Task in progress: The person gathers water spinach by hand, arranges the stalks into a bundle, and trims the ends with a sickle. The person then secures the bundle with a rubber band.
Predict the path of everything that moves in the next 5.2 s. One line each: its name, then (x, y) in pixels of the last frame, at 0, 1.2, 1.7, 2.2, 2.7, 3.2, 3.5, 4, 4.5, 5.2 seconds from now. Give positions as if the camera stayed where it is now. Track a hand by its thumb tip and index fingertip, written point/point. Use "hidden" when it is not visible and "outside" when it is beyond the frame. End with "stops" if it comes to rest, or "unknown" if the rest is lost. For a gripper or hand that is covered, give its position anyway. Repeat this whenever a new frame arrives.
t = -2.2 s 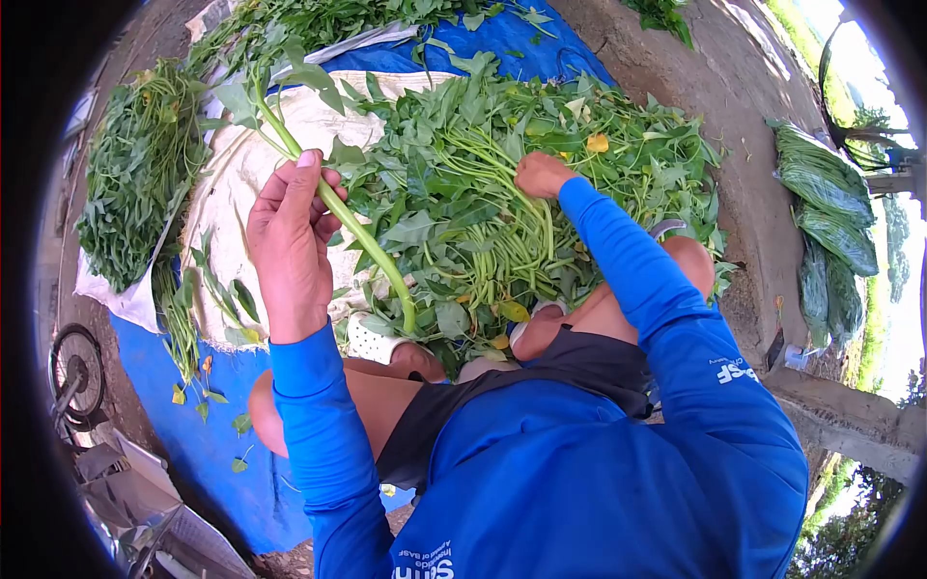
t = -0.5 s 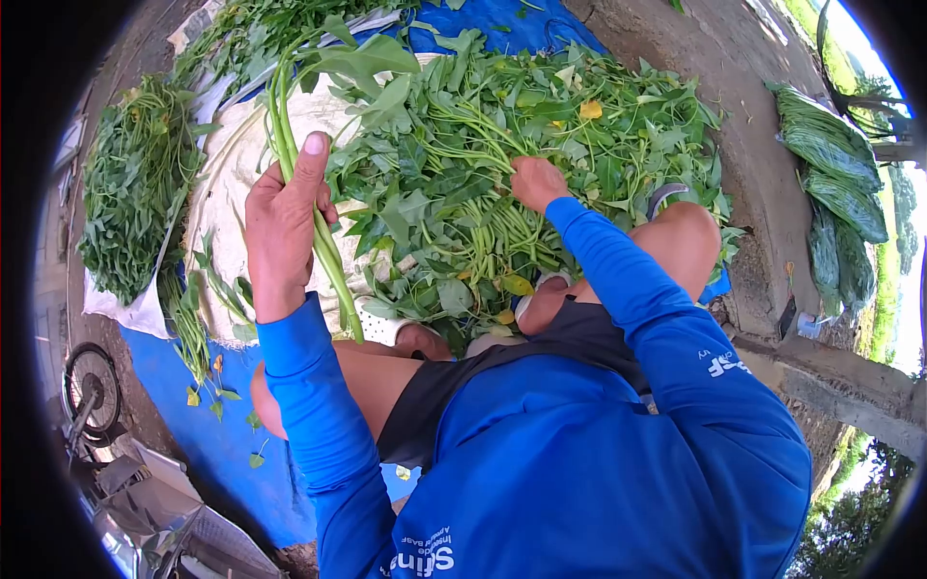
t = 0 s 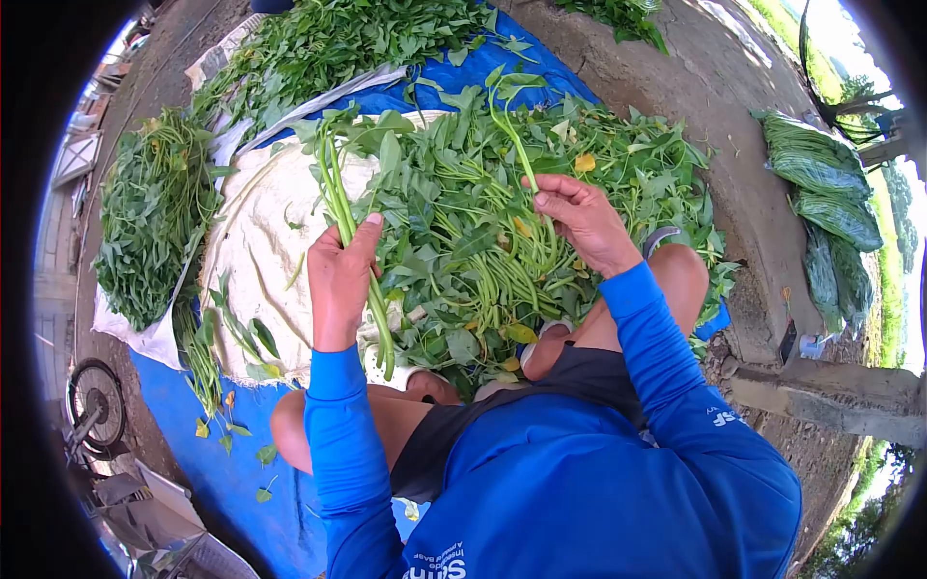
bundle of water spinach stalks: (349, 232) (291, 239) (303, 204) (308, 197) (287, 195) (288, 222) (281, 231) (320, 229) (423, 229) (381, 242)
water spinach stalk: hidden hidden hidden hidden hidden (514, 196) (505, 177) (523, 158) (444, 244) hidden
left hand: (376, 218)/(376, 244) (268, 207)/(299, 239) (288, 186)/(315, 215) (302, 179)/(327, 211) (277, 172)/(301, 198) (280, 185)/(298, 210) (280, 194)/(298, 221) (328, 199)/(337, 216) (433, 222)/(449, 235) (386, 212)/(395, 230)
right hand: (538, 200)/(526, 187) (465, 293)/(457, 280) (463, 270)/(451, 268) (473, 245)/(469, 242) (548, 189)/(544, 193) (519, 199)/(522, 200) (512, 182)/(515, 179) (531, 191)/(524, 166) (460, 290)/(447, 249) (471, 303)/(480, 298)

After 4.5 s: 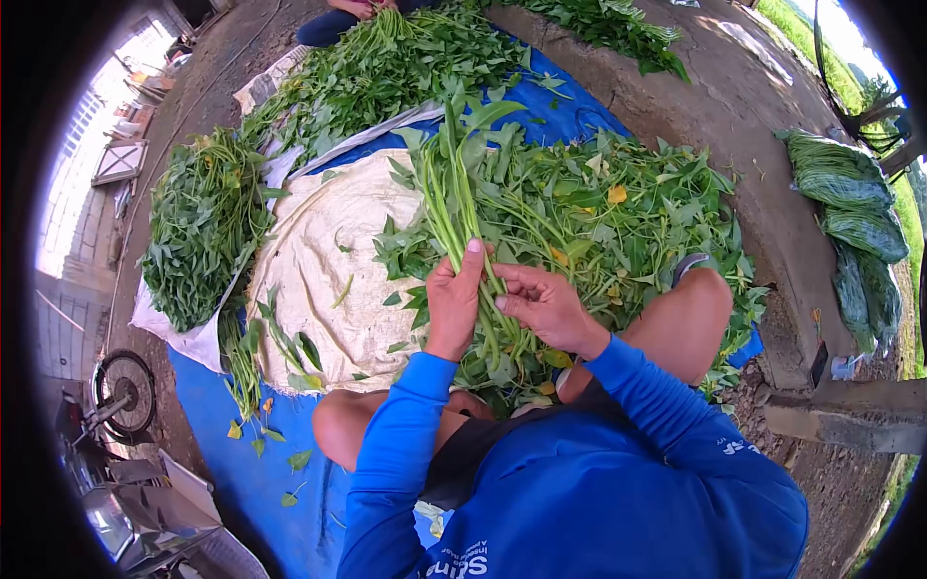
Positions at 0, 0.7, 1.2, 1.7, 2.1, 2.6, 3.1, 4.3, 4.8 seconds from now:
bundle of water spinach stalks: (466, 249) (429, 259) (400, 234) (385, 240) (405, 237) (375, 241) (451, 251) (377, 238) (373, 230)
water spinach stalk: hidden hidden (541, 227) (549, 171) (558, 191) (537, 219) (470, 252) hidden hidden
water spinach stalk: hidden hidden hidden hidden hidden hidden hidden (561, 215) (538, 210)
left hand: (476, 242)/(489, 255) (434, 234)/(442, 251) (408, 208)/(412, 222) (402, 220)/(406, 230) (426, 220)/(428, 230) (395, 227)/(397, 231) (454, 237)/(467, 247) (384, 208)/(392, 213) (390, 216)/(396, 224)
right hand: (498, 304)/(488, 268) (508, 316)/(516, 313) (546, 233)/(550, 231) (554, 186)/(553, 176) (571, 214)/(561, 199) (558, 246)/(552, 234) (486, 271)/(476, 254) (573, 222)/(572, 219) (544, 216)/(548, 216)

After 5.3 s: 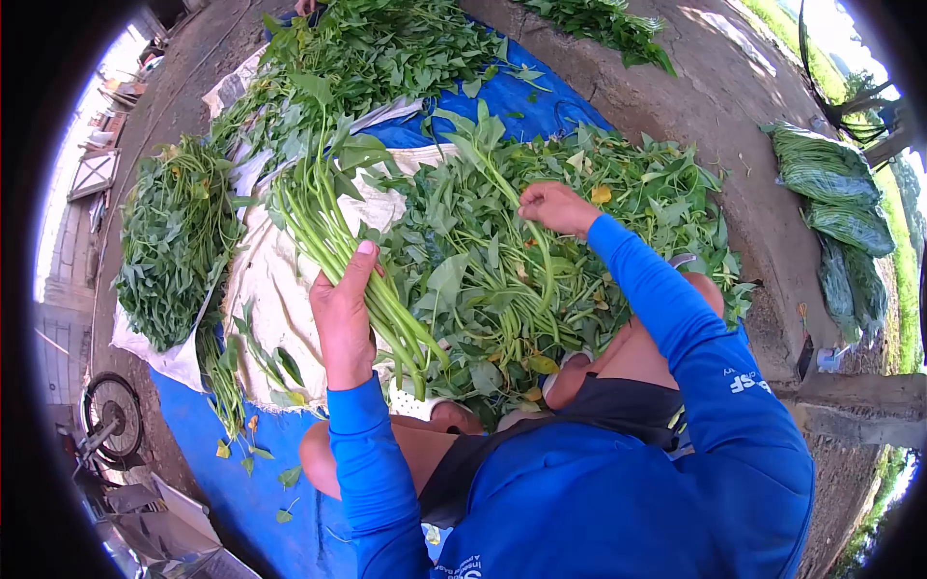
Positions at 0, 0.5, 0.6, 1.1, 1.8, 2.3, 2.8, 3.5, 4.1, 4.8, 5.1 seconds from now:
bundle of water spinach stalks: (343, 261) (399, 262) (440, 271) (509, 331) (463, 316) (430, 327) (404, 316) (389, 335) (389, 334) (426, 314) (432, 326)
water spinach stalk: (517, 203) (517, 225) (489, 261) hidden hidden hidden hidden hidden hidden hidden hidden
water spinach stalk: hidden hidden hidden hidden hidden hidden hidden (500, 278) (502, 253) (446, 321) hidden
left hand: (365, 244)/(367, 252) (438, 270)/(437, 268) (476, 280)/(475, 278) (542, 353)/(538, 328) (482, 328)/(476, 331) (438, 308)/(442, 324) (424, 302)/(428, 312) (412, 335)/(419, 345) (413, 337)/(416, 346) (442, 318)/(455, 328) (454, 324)/(458, 322)
right hand: (520, 213)/(524, 216) (528, 253)/(526, 242) (507, 287)/(498, 273) (531, 321)/(493, 311) (501, 236)/(478, 200) (521, 401)/(524, 393) (478, 410)/(472, 368) (502, 290)/(507, 277) (518, 269)/(513, 263) (464, 340)/(461, 326) (482, 346)/(482, 325)

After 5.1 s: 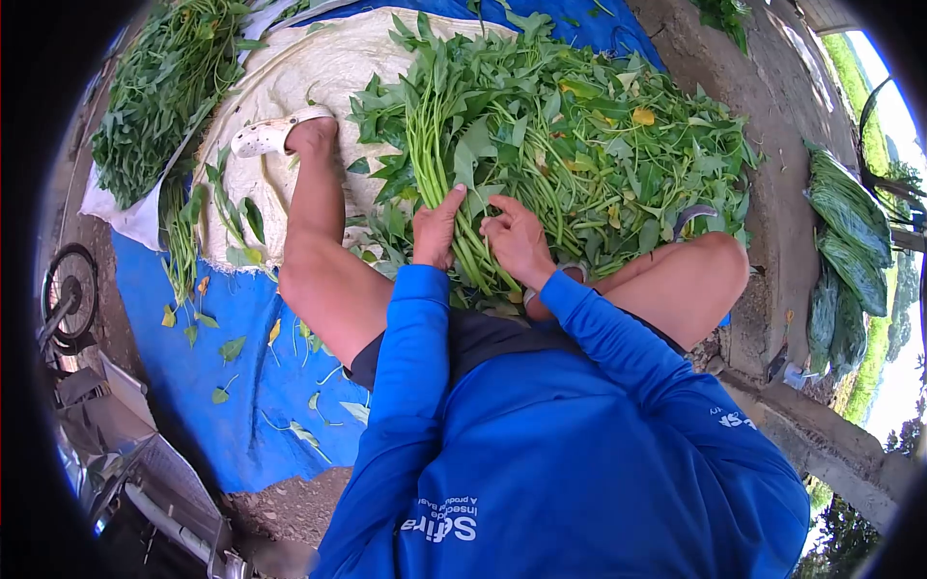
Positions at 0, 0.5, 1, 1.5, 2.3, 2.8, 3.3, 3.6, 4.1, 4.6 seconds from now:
bundle of water spinach stalks: (433, 185) (409, 180) (382, 183) (384, 171) (427, 168) (434, 203) (443, 187) (440, 187) (372, 192) (375, 193)
water spinach stalk: hidden hidden (520, 155) (547, 113) (478, 131) hidden hidden hidden hidden hidden
water spinach stalk: hidden hidden hidden hidden hidden hidden hidden hidden (514, 174) (540, 122)
left hand: (461, 187)/(463, 189) (435, 180)/(437, 187) (415, 188)/(413, 189) (414, 186)/(410, 193) (460, 181)/(457, 188) (463, 202)/(460, 215) (467, 214)/(454, 214) (475, 211)/(472, 227) (403, 194)/(405, 219) (410, 203)/(409, 219)
right hand: (486, 220)/(490, 199) (555, 233)/(534, 236) (521, 154)/(529, 152) (548, 119)/(542, 107) (495, 161)/(495, 145) (467, 231)/(466, 230) (437, 138)/(444, 140) (443, 141)/(435, 145) (521, 185)/(529, 183) (561, 145)/(549, 136)

